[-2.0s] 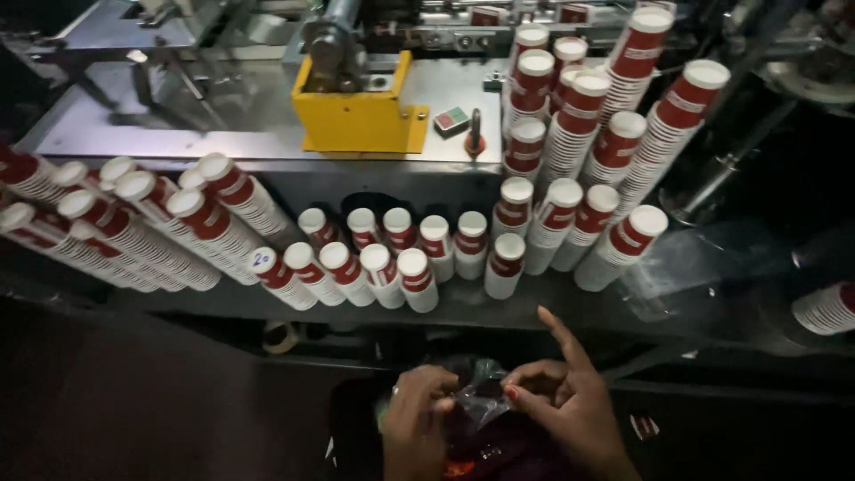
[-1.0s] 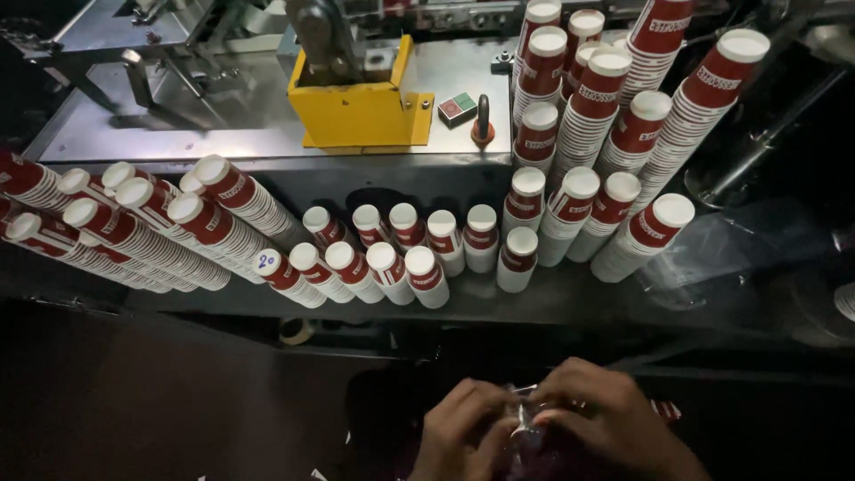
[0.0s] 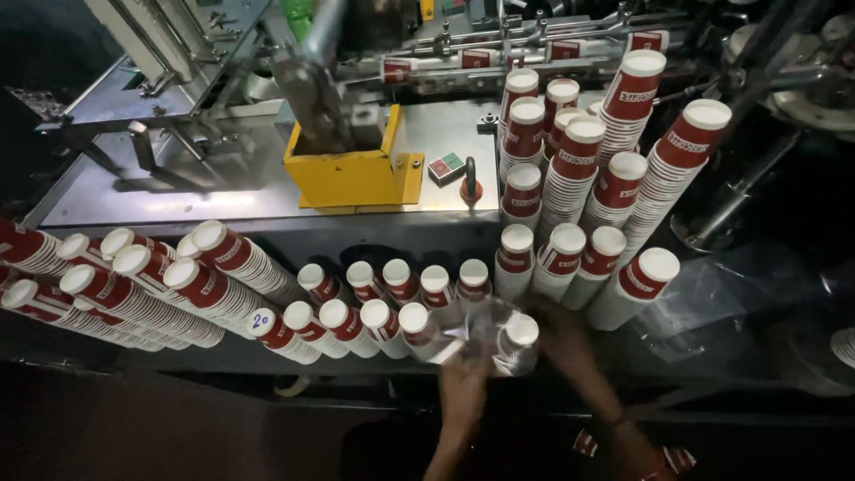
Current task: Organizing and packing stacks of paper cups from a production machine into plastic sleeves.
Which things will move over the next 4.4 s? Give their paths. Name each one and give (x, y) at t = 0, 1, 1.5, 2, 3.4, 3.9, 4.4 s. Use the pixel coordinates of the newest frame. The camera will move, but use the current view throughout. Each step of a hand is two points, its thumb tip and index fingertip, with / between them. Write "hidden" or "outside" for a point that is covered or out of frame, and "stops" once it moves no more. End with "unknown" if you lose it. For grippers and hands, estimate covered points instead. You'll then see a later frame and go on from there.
short stack of red and white paper cups: (516, 343) (556, 460) hidden hidden hidden hidden hidden
short stack of red and white paper cups: (422, 333) (422, 333) (422, 333) (422, 333) (422, 333) (422, 333) (457, 409)
clear plastic sleeve: (478, 334) (516, 437) hidden hidden hidden hidden hidden
clear plastic sleeve: hidden hidden (694, 296) (732, 274) hidden (424, 366) (455, 406)
left hand: (486, 357)/(482, 345) (484, 424)/(486, 407) unknown
right hand: (522, 322)/(520, 306) (520, 452)/(499, 394) (671, 295)/(674, 286) (783, 255)/(789, 245) outside (418, 321)/(422, 313) (454, 369)/(456, 355)

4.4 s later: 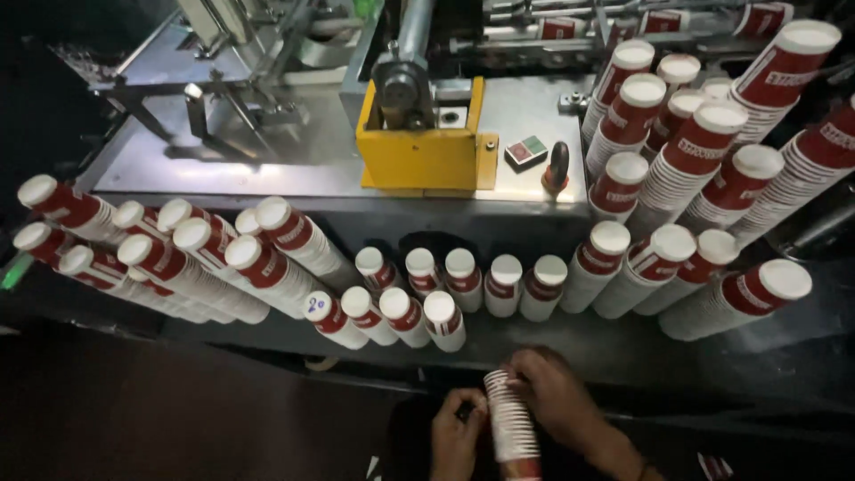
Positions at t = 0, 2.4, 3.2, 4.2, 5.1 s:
clear plastic sleeve: hidden (849, 349) outside outside outside
right hand: (512, 382)/(514, 367) outside outside/(602, 437) outside/(586, 480) outside

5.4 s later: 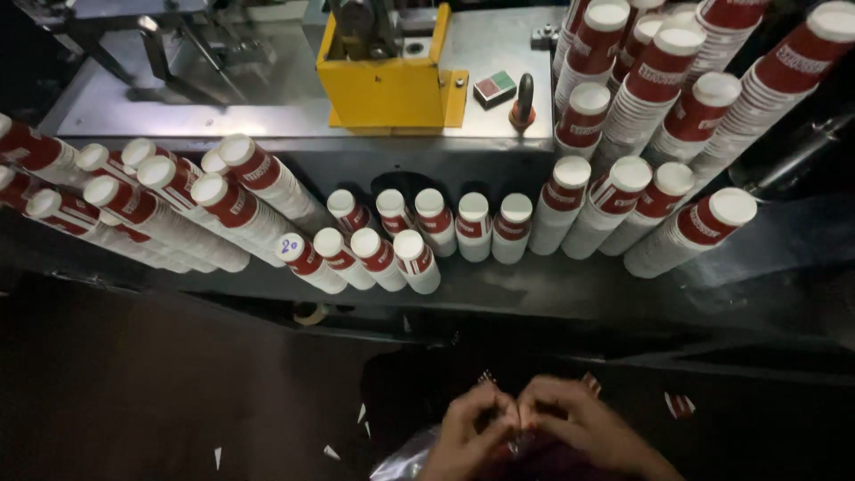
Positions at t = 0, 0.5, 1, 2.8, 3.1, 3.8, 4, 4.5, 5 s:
short stack of red and white paper cups: (510, 227) (510, 227) (521, 298) hidden hidden hidden hidden hidden hidden
short stack of red and white paper cups: (415, 261) (415, 261) (415, 261) (415, 261) (415, 261) (415, 261) (415, 261) (415, 261) (446, 348)
clear plastic sleeve: (417, 457) (521, 350) (517, 309) hidden hidden hidden hidden hidden hidden
clear plastic sleeve: hidden hidden hidden (727, 275) (771, 263) (464, 409) (483, 421) (411, 337) (444, 346)
left hand: (514, 422)/(510, 419) (502, 311)/(499, 310) (490, 284)/(485, 280) unknown
right hand: (526, 425)/(531, 419) (528, 291)/(534, 296) (532, 260)/(536, 254) (717, 257)/(732, 258) outside (530, 410)/(535, 343) (502, 408)/(495, 391) (413, 281)/(417, 272) (451, 319)/(461, 312)

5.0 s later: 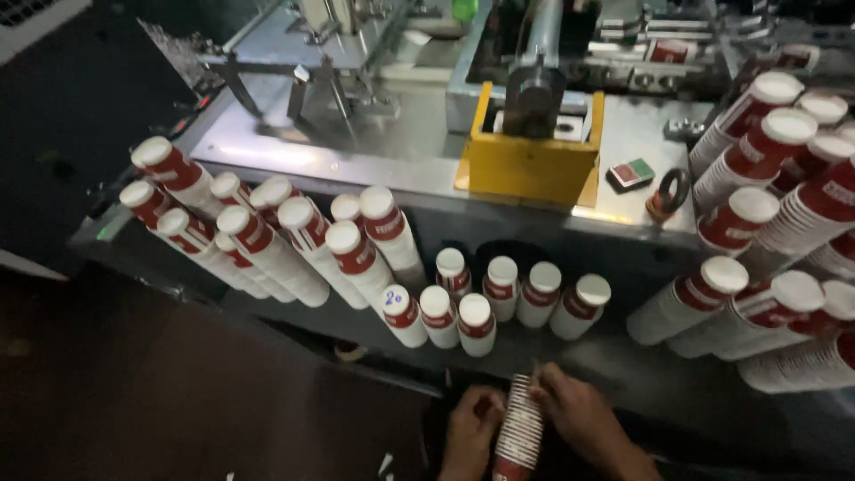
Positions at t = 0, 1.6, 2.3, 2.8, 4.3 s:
clear plastic sleeve: hidden outside outside outside (567, 408)
right hand: (530, 396)/(538, 388) outside outside outside (592, 319)/(593, 309)

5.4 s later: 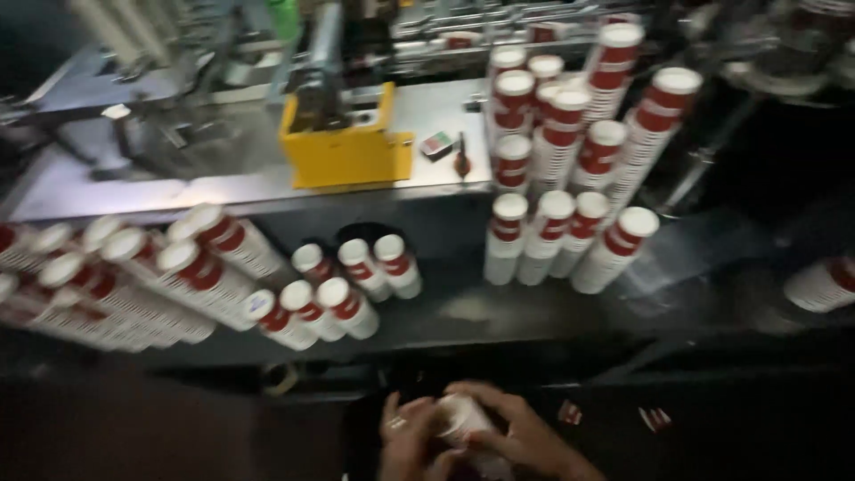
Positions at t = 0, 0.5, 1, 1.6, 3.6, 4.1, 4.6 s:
short stack of red and white paper cups: (347, 307) (347, 307) (347, 307) (347, 307) (452, 384) hidden hidden
clear plastic sleeve: hidden (662, 272) (670, 252) (382, 452) (448, 387) hidden hidden
clear plastic sleeve: hidden hidden hidden hidden hidden (667, 265) (689, 247)
right hand: (481, 409)/(468, 364) (657, 262)/(669, 260) (687, 275)/(686, 272) (483, 416)/(476, 372) (447, 394)/(442, 350) (672, 250)/(684, 246) (751, 220)/(753, 220)

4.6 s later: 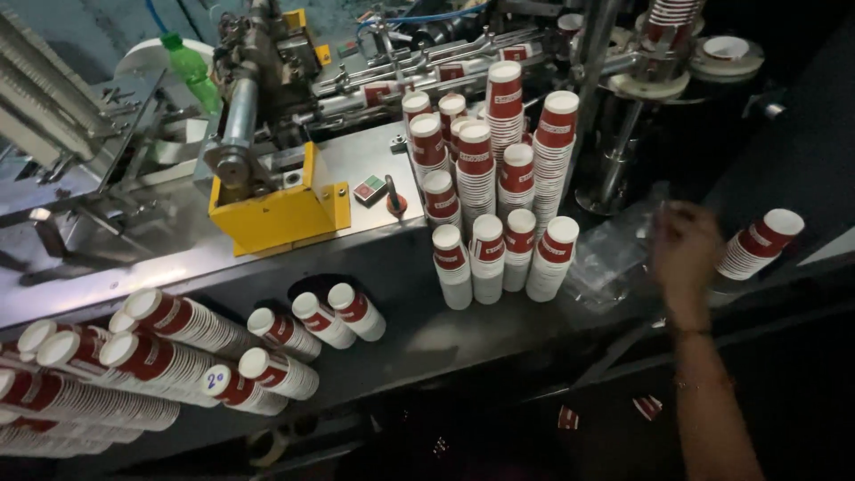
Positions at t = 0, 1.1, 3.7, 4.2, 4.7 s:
clear plastic sleeve: (617, 251) outside hidden hidden hidden
clear plastic sleeve: hidden hidden (612, 269) (617, 256) (633, 250)
left hand: (300, 467)/(293, 459) outside unknown
right hand: (661, 218)/(664, 217) (461, 474)/(445, 404) (615, 259)/(612, 252) (639, 227)/(644, 218) (684, 216)/(682, 213)

